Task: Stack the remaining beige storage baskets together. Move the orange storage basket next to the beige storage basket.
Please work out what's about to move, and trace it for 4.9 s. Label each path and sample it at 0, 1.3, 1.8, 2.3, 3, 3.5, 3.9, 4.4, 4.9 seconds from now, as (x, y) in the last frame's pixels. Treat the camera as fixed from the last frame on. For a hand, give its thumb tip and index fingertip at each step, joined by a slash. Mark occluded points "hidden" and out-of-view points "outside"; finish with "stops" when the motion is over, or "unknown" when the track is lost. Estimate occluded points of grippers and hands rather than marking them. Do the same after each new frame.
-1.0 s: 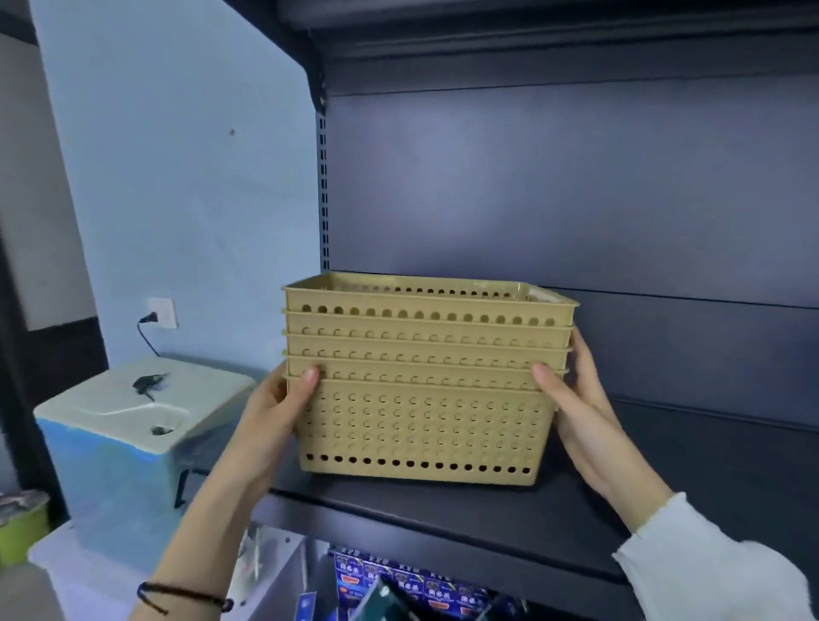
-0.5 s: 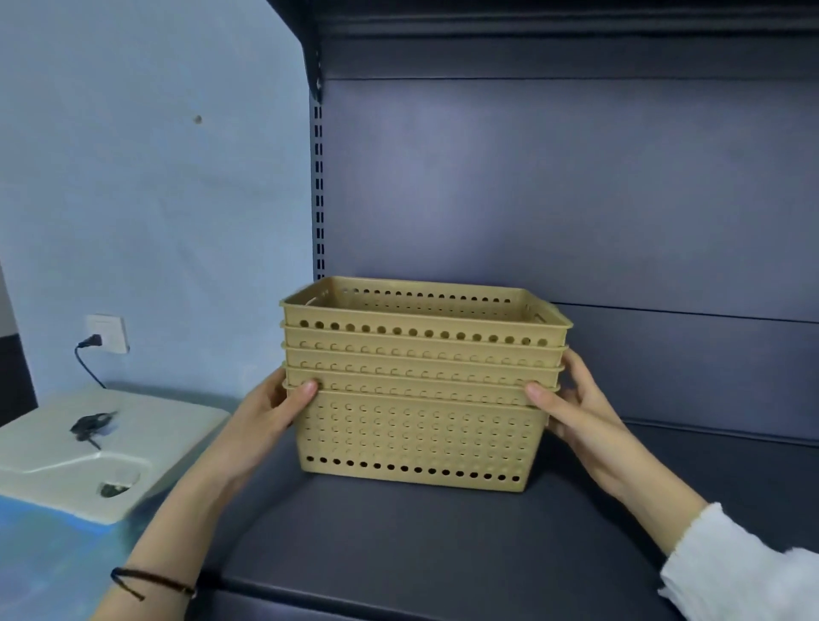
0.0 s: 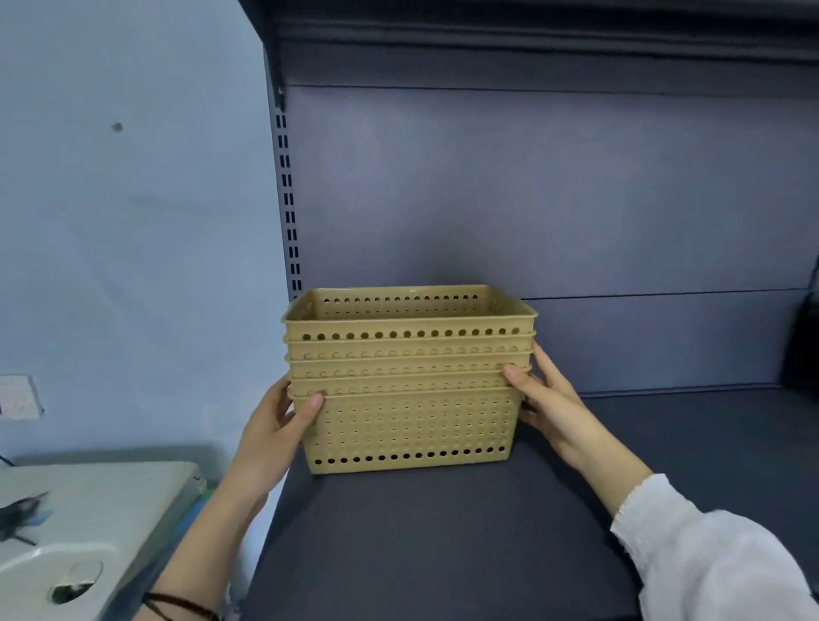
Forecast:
stack of beige perforated baskets: (408, 382) (482, 368) stops
stack of orange perforated baskets: hidden outside outside outside outside outside outside outside (809, 481)
left hand: (318, 393)/(312, 372) outside outside outside outside outside outside unknown
right hand: (500, 371)/(509, 335) outside outside outside outside outside outside outside outside

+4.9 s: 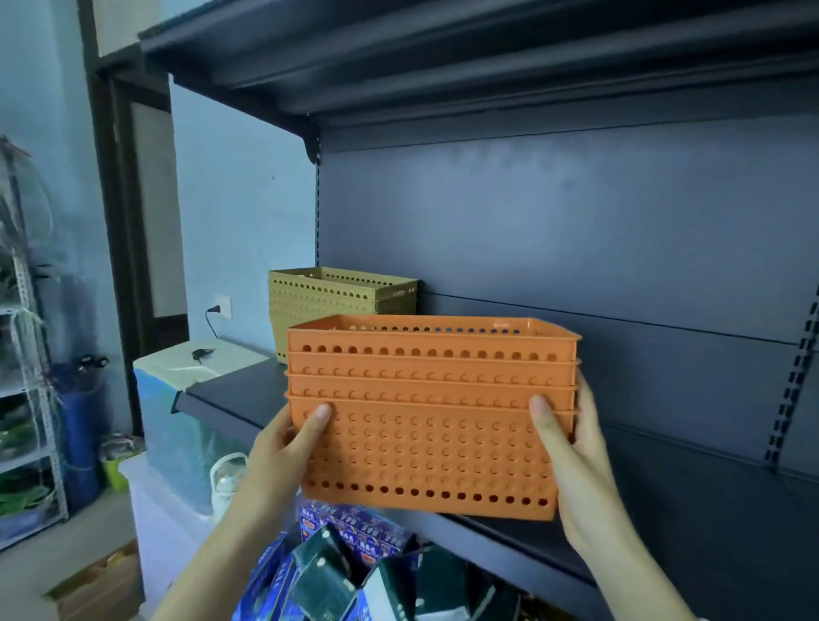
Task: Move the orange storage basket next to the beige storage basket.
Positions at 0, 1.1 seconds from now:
stack of orange perforated baskets: (433, 417) (472, 361)
left hand: (329, 407)/(334, 405) (395, 352)/(406, 348)
right hand: (534, 407)/(551, 353) (498, 352)/(538, 344)

